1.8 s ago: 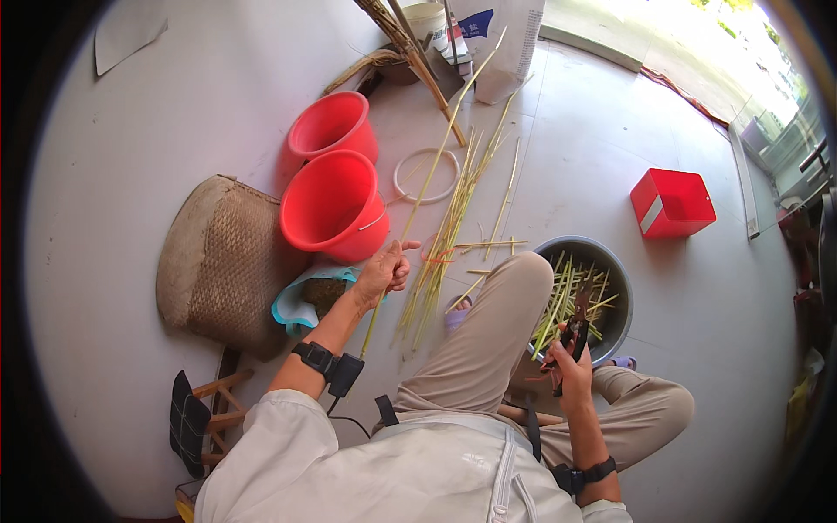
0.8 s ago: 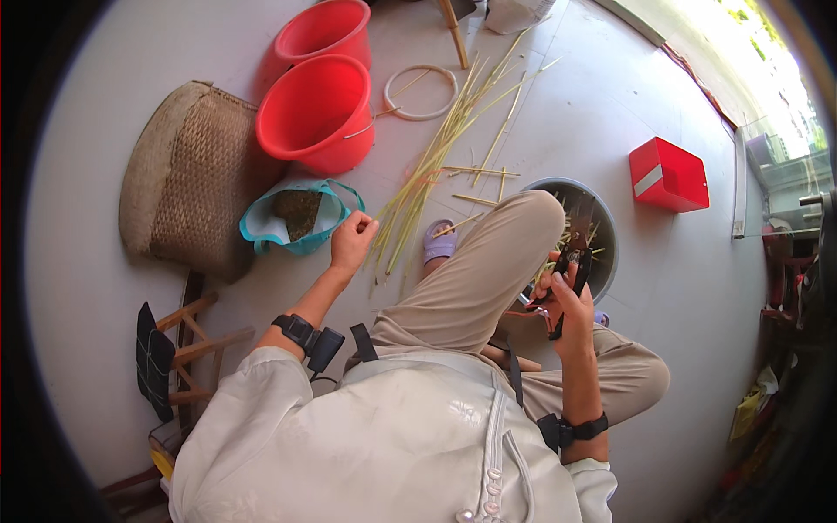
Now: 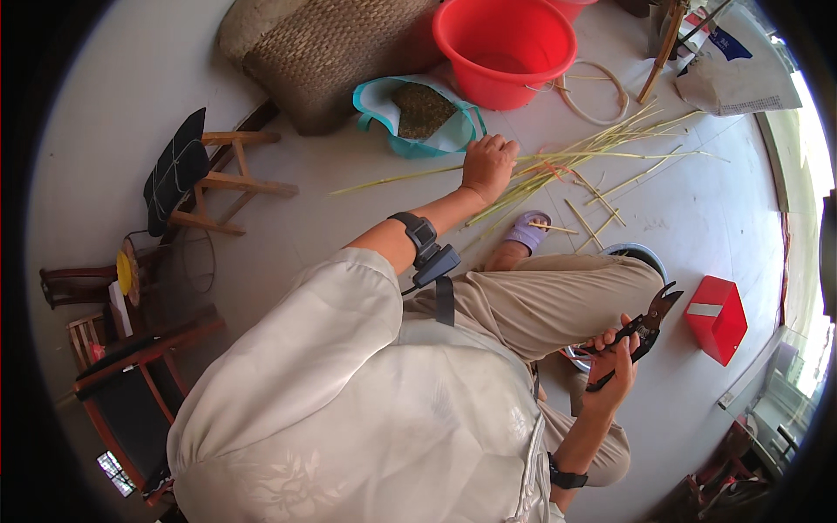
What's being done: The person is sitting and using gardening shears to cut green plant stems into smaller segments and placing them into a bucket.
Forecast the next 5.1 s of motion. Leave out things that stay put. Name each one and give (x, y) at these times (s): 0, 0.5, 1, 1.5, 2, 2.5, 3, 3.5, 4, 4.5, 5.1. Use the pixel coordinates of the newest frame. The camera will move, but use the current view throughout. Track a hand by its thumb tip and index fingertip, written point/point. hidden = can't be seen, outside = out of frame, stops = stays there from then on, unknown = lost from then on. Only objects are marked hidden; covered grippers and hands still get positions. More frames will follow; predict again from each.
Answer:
black gardening shears: (643, 329) (637, 329) (666, 361) (649, 385) (641, 381) (640, 376) (635, 382) (628, 379) (628, 375) (638, 364) (647, 378)
short yellowish stem piece: (553, 229) (553, 229) (553, 229) (553, 229) (564, 231) (589, 231) (598, 231) (614, 205) (585, 173) (555, 122) (533, 113)
short yellowish stem piece: (583, 224) (583, 224) (583, 224) (583, 224) (583, 224) (592, 232) (602, 227) (623, 197) (592, 161) (574, 138) hidden
short yellowish stem piece: (599, 230) (599, 230) (599, 230) (599, 230) (599, 230) (599, 230) (612, 223) (632, 194) (599, 157) (584, 139) hidden
yellowish stem piece: (596, 196) (596, 196) (596, 196) (596, 196) (596, 196) (596, 196) (596, 196) (603, 177) (580, 155) (568, 132) hidden
slender pale stem: (634, 177) (634, 177) (634, 177) (634, 177) (634, 177) (634, 177) (634, 177) (634, 177) (618, 137) (609, 127) hidden
left hand: (514, 162)/(509, 157) (507, 166)/(499, 163) (531, 173)/(540, 157) (534, 234)/(537, 233) (544, 224)/(547, 224) (575, 220)/(578, 218) (583, 239)/(581, 231) (599, 200)/(604, 191) (573, 173)/(569, 167) (548, 157)/(543, 151) (507, 158)/(510, 151)
right hand: (628, 340)/(624, 316) (618, 337)/(619, 317) (653, 365)/(652, 336) (642, 390)/(640, 365) (635, 384)/(629, 369) (634, 377)/(627, 368) (627, 381)/(621, 374) (623, 378)/(617, 371) (623, 374)/(617, 367) (632, 367)/(628, 357) (640, 380)/(641, 364)

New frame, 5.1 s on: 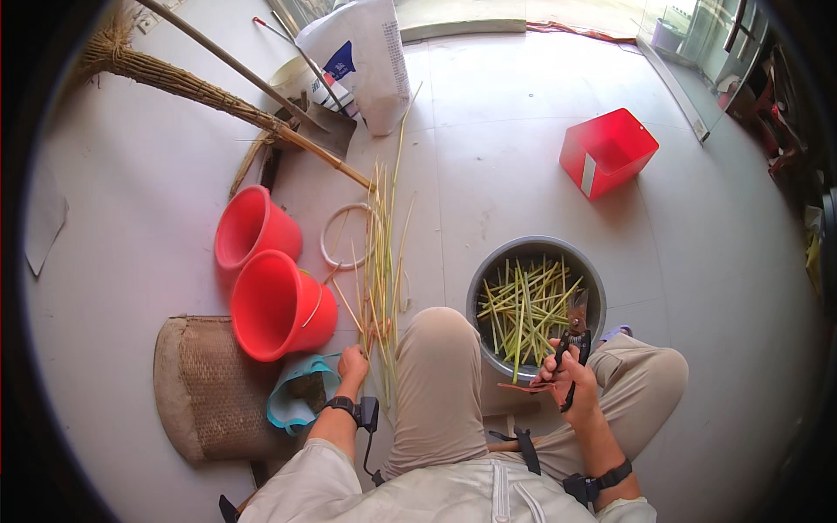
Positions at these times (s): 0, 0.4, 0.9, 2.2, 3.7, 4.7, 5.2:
black gardening shears: (574, 341) (589, 344) (577, 339) (573, 249) (551, 363) (547, 374) (535, 378)
long thick green stem: (391, 229) (391, 229) (392, 237) (387, 243) (435, 431) stops
left hand: (362, 358)/(360, 351) (387, 339)/(384, 330) (390, 292)/(387, 288) (311, 415)/(316, 430) (321, 453)/(320, 447) (321, 456)/(321, 456) (317, 453)/(317, 454)
right hand: (566, 355)/(557, 344) (574, 364)/(570, 355) (565, 354)/(564, 348) (550, 255)/(552, 252) (546, 396)/(540, 384) (544, 402)/(545, 395) (530, 399)/(533, 397)

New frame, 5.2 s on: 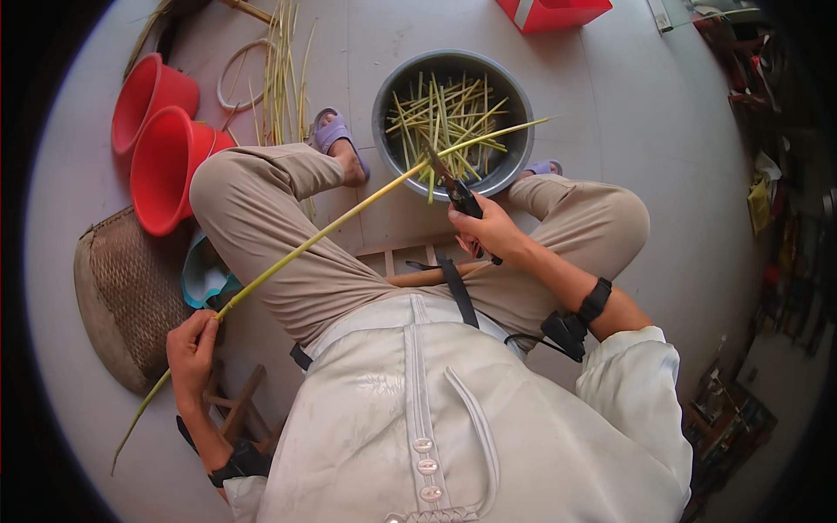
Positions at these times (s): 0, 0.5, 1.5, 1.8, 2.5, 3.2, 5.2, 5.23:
black gardening shears: (454, 190) (483, 148) (584, 131) (581, 127) (548, 132) (450, 194) (430, 199) (431, 199)
long thick green stem: (318, 237) (286, 268) (275, 250) (262, 259) (218, 257) (273, 192) (302, 220) (303, 219)
left hand: (212, 321)/(214, 323) (233, 313)/(234, 309) (200, 306)/(194, 299) (198, 309)/(196, 308) (203, 287)/(194, 285) (191, 277)/(193, 276) (206, 280)/(206, 282) (207, 279)/(206, 282)
right hand: (450, 215)/(453, 214) (459, 153)/(455, 156) (569, 112)/(568, 119) (571, 108)/(570, 116) (539, 114)/(532, 119) (446, 225)/(440, 220) (419, 219)/(427, 224) (419, 219)/(428, 225)

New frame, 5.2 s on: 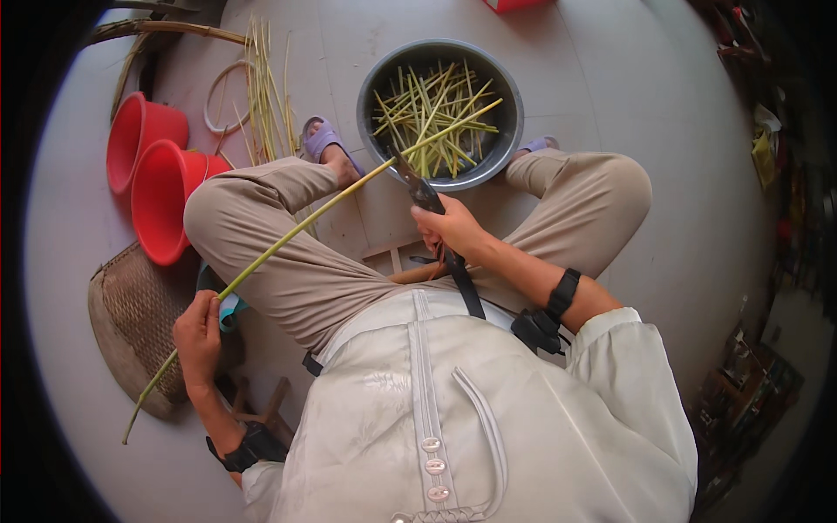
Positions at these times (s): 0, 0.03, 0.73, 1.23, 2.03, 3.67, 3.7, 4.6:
black gardening shears: (421, 191) (422, 191) (432, 194) (449, 142) (498, 144) (426, 207) (424, 207) (432, 191)
long thick green stem: (298, 229) (299, 228) (234, 264) (309, 254) (334, 249) (315, 243) (315, 242) (281, 230)
left hand: (213, 299)/(213, 301) (213, 298)/(213, 301) (220, 284)/(214, 282) (284, 283)/(279, 283) (286, 308)/(284, 309) (316, 246)/(308, 248) (316, 245)/(308, 248) (327, 203)/(317, 203)
right hand: (413, 213)/(422, 217) (412, 213)/(423, 217) (420, 216)/(416, 206) (432, 140)/(426, 124) (482, 132)/(475, 134) (426, 237)/(421, 228) (425, 237)/(421, 229) (425, 210)/(432, 216)

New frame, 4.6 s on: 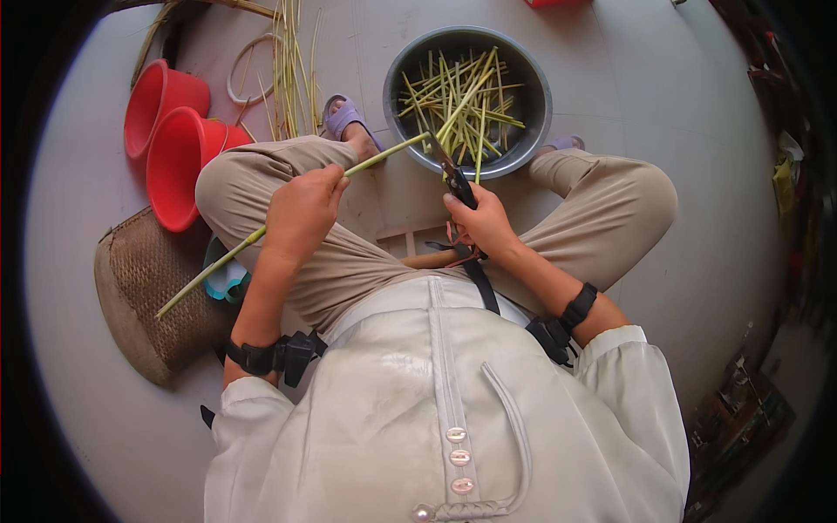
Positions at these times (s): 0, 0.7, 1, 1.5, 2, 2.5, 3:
black gardening shears: (454, 179) (536, 125) (555, 115) (520, 156) (457, 184) (434, 191) (435, 195)
long thick green stem: (296, 205) (347, 191) (348, 177) (344, 157) (384, 137) (394, 151) (398, 163)
left hand: (345, 182)/(335, 181) (336, 207)/(336, 192) (284, 221)/(281, 210) (303, 212)/(317, 232) (346, 189)/(357, 205) (353, 193)/(366, 210) (360, 197)/(371, 217)
right hand: (445, 198)/(452, 205) (510, 113)/(511, 114) (544, 98)/(526, 99) (511, 166)/(498, 159) (454, 217)/(445, 203) (438, 227)/(434, 216) (436, 231)/(434, 218)

